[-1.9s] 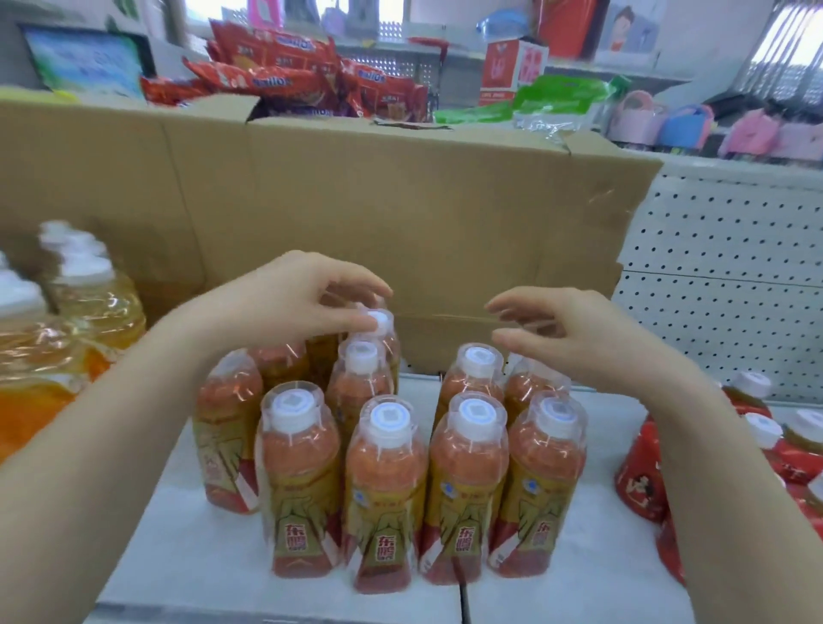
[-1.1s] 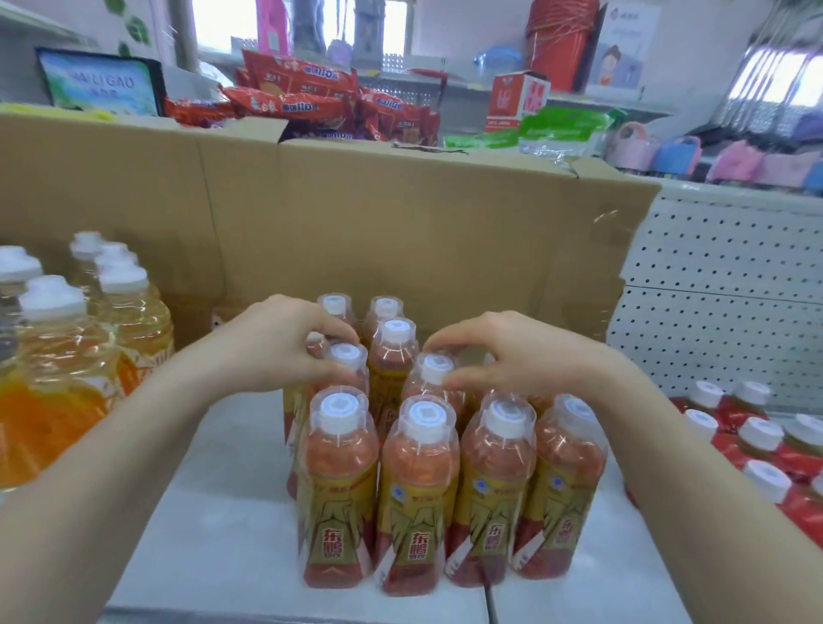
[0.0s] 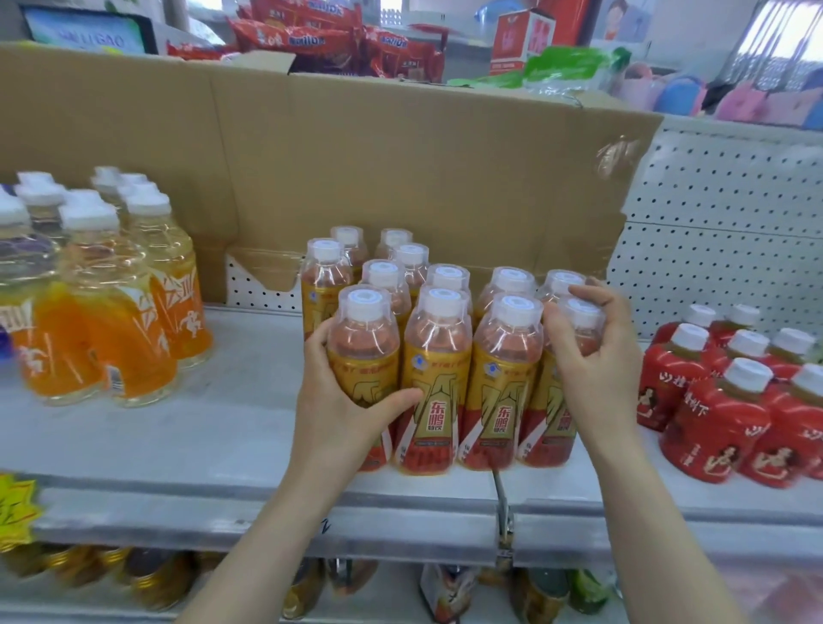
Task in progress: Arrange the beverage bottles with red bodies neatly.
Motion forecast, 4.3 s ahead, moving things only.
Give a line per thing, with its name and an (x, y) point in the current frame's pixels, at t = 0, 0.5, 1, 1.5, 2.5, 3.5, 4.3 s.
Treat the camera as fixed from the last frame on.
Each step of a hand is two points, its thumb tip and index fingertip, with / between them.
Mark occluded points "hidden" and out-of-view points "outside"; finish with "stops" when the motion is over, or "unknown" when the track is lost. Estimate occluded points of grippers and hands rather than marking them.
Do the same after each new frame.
red and gold drink bottle: (364, 376) (367, 368) (358, 399) stops
red and gold drink bottle: (323, 289) (323, 289) (333, 277) (403, 244) (484, 272) stops
red and gold drink bottle: (410, 268) (410, 268) (410, 268) (475, 257) (540, 272) stops
red and gold drink bottle: (348, 247) (348, 247) (348, 247) (348, 247) (348, 247) (380, 258) (370, 268)
red and gold drink bottle: (392, 244) (392, 244) (392, 244) (392, 244) (392, 244) (425, 271) (430, 255)
left hand: (423, 393)/(350, 317) (438, 443)/(332, 312) (349, 243)/(340, 231) (415, 239)/(420, 225) (389, 214)/(393, 191) (391, 253)/(404, 238) (489, 356)/(503, 279)
right hand: (553, 307)/(571, 293) (554, 306)/(569, 293) (435, 242)/(412, 222) (481, 242)/(466, 229) (530, 246)/(522, 239) (421, 265)/(407, 252) (557, 323)/(569, 282)

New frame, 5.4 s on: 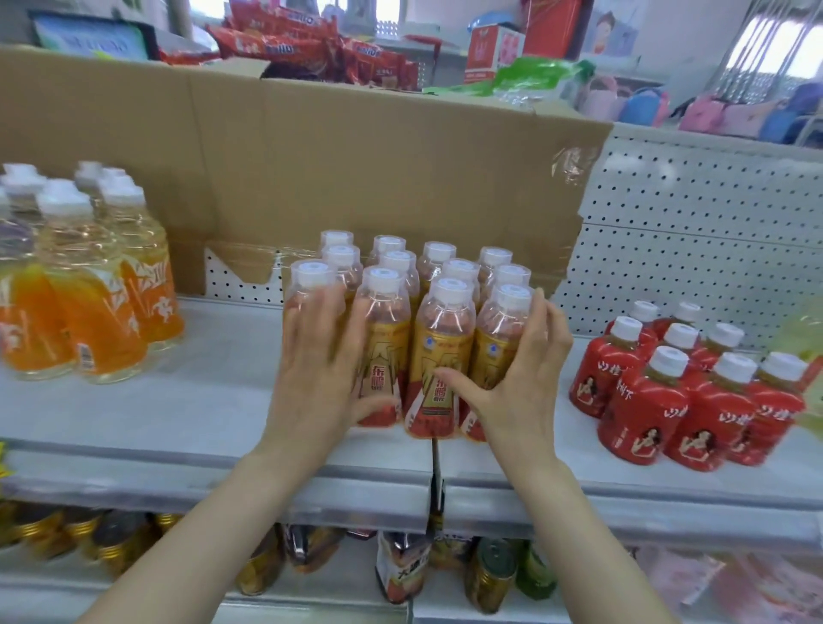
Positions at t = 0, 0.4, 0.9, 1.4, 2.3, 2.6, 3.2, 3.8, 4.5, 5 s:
red and gold drink bottle: (312, 328) (325, 332) (333, 332) stops
red and gold drink bottle: (495, 354) (495, 347) (485, 382) (485, 382) (485, 382) (485, 382) hidden hidden hidden hidden
orange drink bottle: (87, 286) (87, 286) (87, 286) (87, 286) (90, 303) stops
orange drink bottle: (22, 196) (22, 196) (22, 196) (22, 196) (22, 196) (22, 196) (29, 247) (51, 205) (61, 216) (61, 216)
orange drink bottle: (139, 264) (139, 264) (139, 264) (139, 264) (139, 264) (139, 264) (132, 229) (134, 214) (129, 208) (129, 208)
orange drink bottle: (87, 176) (87, 176) (87, 176) (87, 176) (87, 176) (87, 176) (87, 176) (87, 176) (105, 196) (117, 206)
orange drink bottle: hidden (109, 186) (109, 186) (109, 186) (109, 186) (109, 186) (109, 186) (109, 186) (145, 213) (154, 207)
left hand: (397, 397)/(350, 291) (392, 367)/(288, 283) (312, 360)/(277, 289) outside outside/(12, 232) outside/(15, 233) (16, 180)/(30, 175) (16, 178)/(58, 186) (102, 184)/(116, 171) (83, 186)/(105, 168)
right hand: (442, 364)/(540, 295) (438, 370)/(506, 275) (457, 303)/(500, 264) (83, 262)/(118, 214) outside/(79, 235) (14, 240)/(77, 235) (91, 192)/(126, 191) (107, 171)/(130, 189) (158, 192)/(168, 188) (172, 194)/(181, 187)

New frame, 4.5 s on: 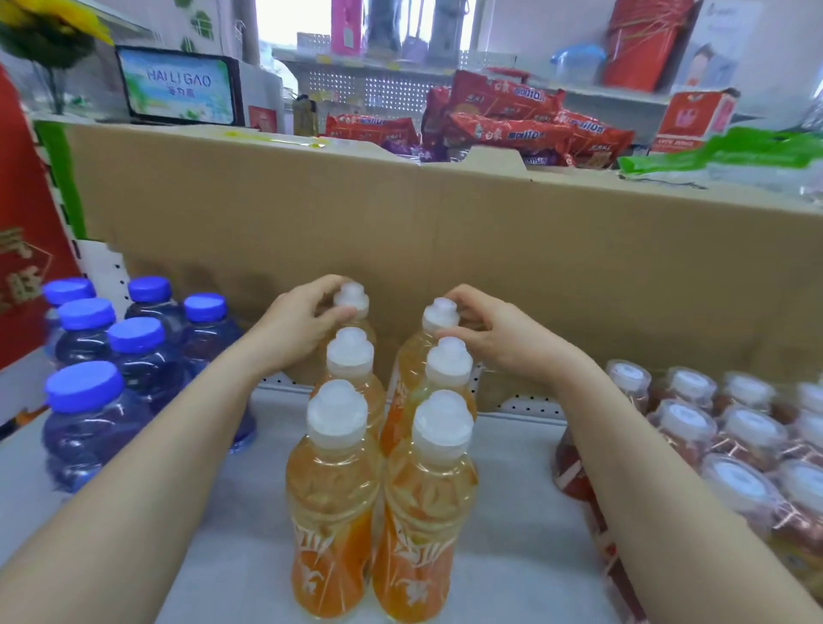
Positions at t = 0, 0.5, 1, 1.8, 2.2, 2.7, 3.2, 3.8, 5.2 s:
orange drink bottle: (332, 508) (332, 508) (335, 502) (355, 476) stops
orange drink bottle: (348, 319) (374, 337) stops
orange drink bottle: (422, 354) (429, 345) (431, 329) stops
blue drink bottle: (93, 431) (93, 431) (93, 431) (100, 460) (7, 458) outside outside stops
blue drink bottle: (145, 367) (145, 367) (145, 367) (145, 367) (162, 415) (89, 479) (85, 489) stops
blue drink bottle: (84, 335) (84, 335) (84, 335) (84, 335) (84, 335) (84, 335) (84, 335) (44, 362) outside
blue drink bottle: (210, 335) (210, 335) (210, 335) (210, 335) (210, 335) (210, 335) (210, 335) (173, 366) outside
left hand: (353, 308)/(360, 288) (359, 325)/(363, 292) (370, 550)/(330, 446) (71, 438)/(30, 366) outside outside outside (46, 324)/(75, 302) outside/(35, 280)
right hand: (436, 327)/(436, 317) (452, 330)/(445, 313) (407, 502)/(451, 410) (167, 398)/(165, 339) (112, 355)/(155, 321) outside/(68, 399) outside/(57, 389) (139, 325)/(172, 315) (143, 304)/(165, 314)

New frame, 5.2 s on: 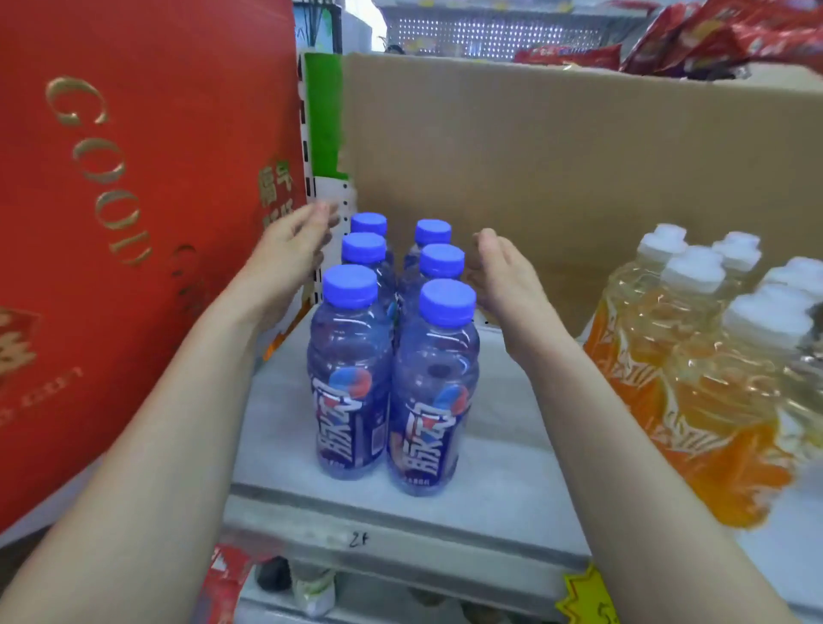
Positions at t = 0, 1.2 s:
blue drink bottle: (350, 373) (328, 368)
blue drink bottle: (432, 389) (405, 383)
left hand: (326, 204)/(341, 205) (355, 340)/(339, 271)
right hand: (476, 223)/(457, 240) (382, 347)/(408, 293)

